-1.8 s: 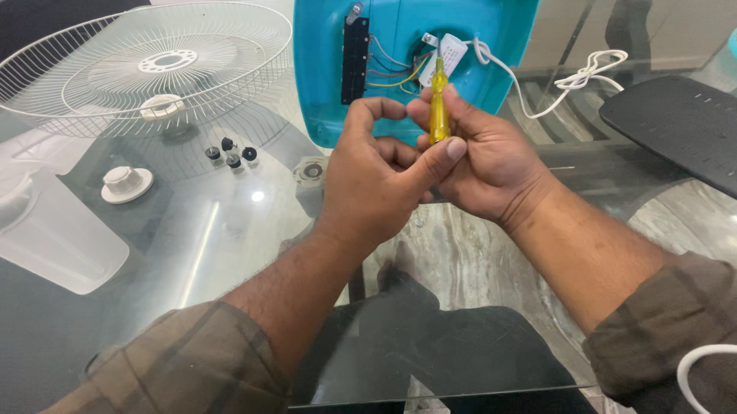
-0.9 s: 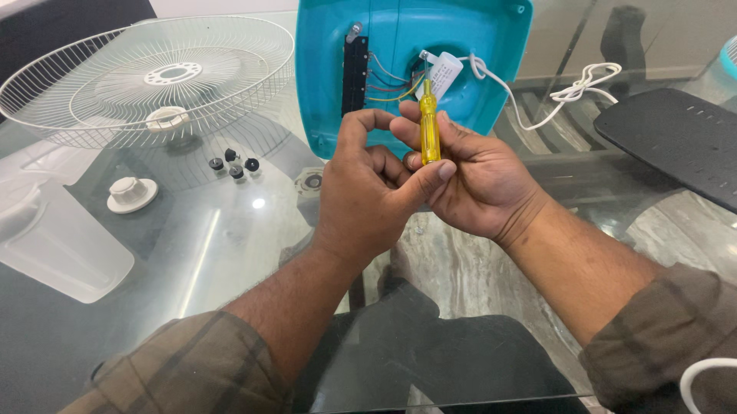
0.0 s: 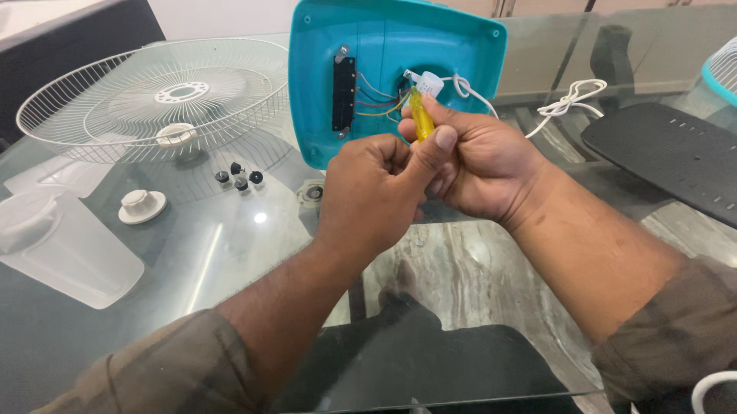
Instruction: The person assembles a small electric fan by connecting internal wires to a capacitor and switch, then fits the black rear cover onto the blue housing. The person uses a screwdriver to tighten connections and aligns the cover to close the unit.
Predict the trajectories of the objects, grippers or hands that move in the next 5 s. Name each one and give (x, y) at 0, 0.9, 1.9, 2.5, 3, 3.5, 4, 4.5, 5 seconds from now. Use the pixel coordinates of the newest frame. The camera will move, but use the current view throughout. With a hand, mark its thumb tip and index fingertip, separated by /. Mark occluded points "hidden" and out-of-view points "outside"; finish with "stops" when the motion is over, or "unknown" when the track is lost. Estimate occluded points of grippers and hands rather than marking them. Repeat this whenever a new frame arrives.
yellow screwdriver: (420, 115) (436, 109) (438, 98) (441, 104) (467, 97) (446, 112) (450, 107) (453, 93) (450, 92)
blue fan base housing: (391, 78) (403, 80) (408, 80) stops
left hand: (444, 135)/(419, 186) (318, 101)/(293, 42) (318, 133)/(303, 72) (456, 129)/(424, 96) (363, 96)/(285, 68) (317, 117)/(309, 77) (319, 118)/(308, 75) (310, 119)/(315, 67) (311, 119)/(318, 70)
right hand: (437, 96)/(414, 111) (445, 89)/(414, 99) (436, 129)/(452, 123) (433, 59)/(427, 97) (472, 85)/(452, 96) (461, 107)/(437, 117) (467, 102)/(444, 112) (456, 77)/(454, 91) (448, 119)/(464, 99)

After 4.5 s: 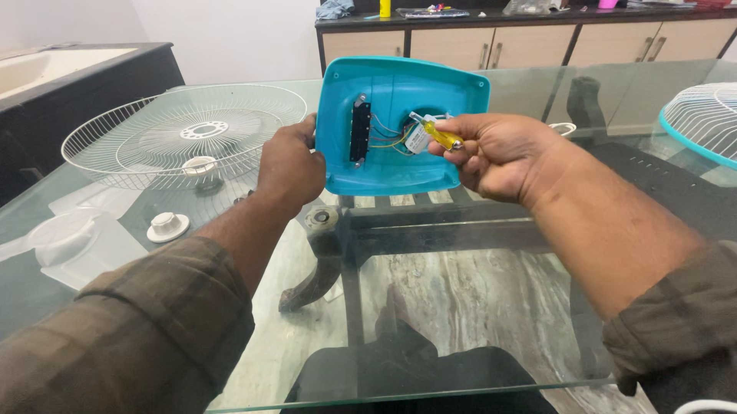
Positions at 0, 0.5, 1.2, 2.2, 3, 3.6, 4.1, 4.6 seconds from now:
yellow screwdriver: (438, 135) (435, 134) (446, 132) (424, 165) (441, 147) (441, 144) (434, 132) (462, 169)
white cylindrical capacitor: (419, 136) (419, 136) (419, 136) (432, 124) (433, 125) (434, 124) (431, 128) (434, 131)
left hand: (315, 156)/(320, 113) (316, 156)/(323, 116) (331, 150)/(296, 107) (418, 126)/(426, 135) (411, 108)/(418, 126) (413, 112)/(411, 119) (415, 109)/(414, 120) (418, 111)/(419, 121)
right hand: (439, 122)/(439, 133) (434, 156)/(447, 140) (462, 146)/(444, 131) (434, 168)/(414, 171) (435, 160)/(444, 150) (446, 135)/(433, 148) (440, 131)/(452, 152) (452, 177)/(462, 180)

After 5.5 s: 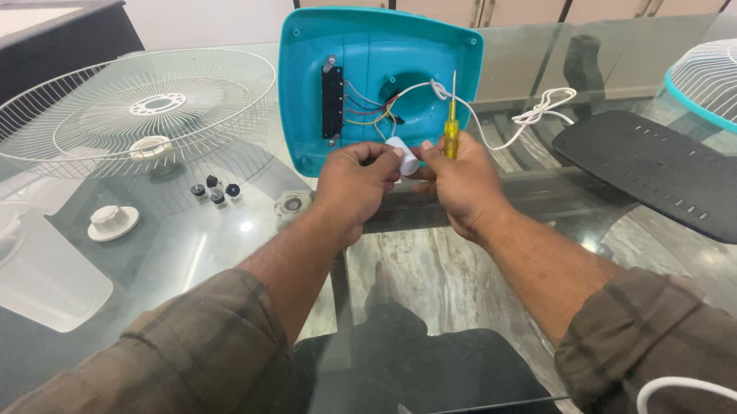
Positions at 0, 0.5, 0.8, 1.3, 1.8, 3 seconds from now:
yellow screwdriver: (451, 127) (462, 127) (462, 128) (465, 90) (460, 86) (457, 109)
white cylindrical capacitor: (402, 156) (419, 148) (420, 147) (425, 120) (418, 115) (421, 127)
left hand: (402, 151)/(404, 161) (407, 166)/(406, 169) (375, 149)/(372, 150) (388, 151)/(386, 150) (402, 161)/(398, 165) (404, 165)/(398, 166)
right hand: (424, 142)/(428, 145) (424, 146)/(438, 147) (421, 152)/(436, 146) (419, 129)/(446, 115) (418, 120)/(443, 104) (412, 146)/(437, 125)

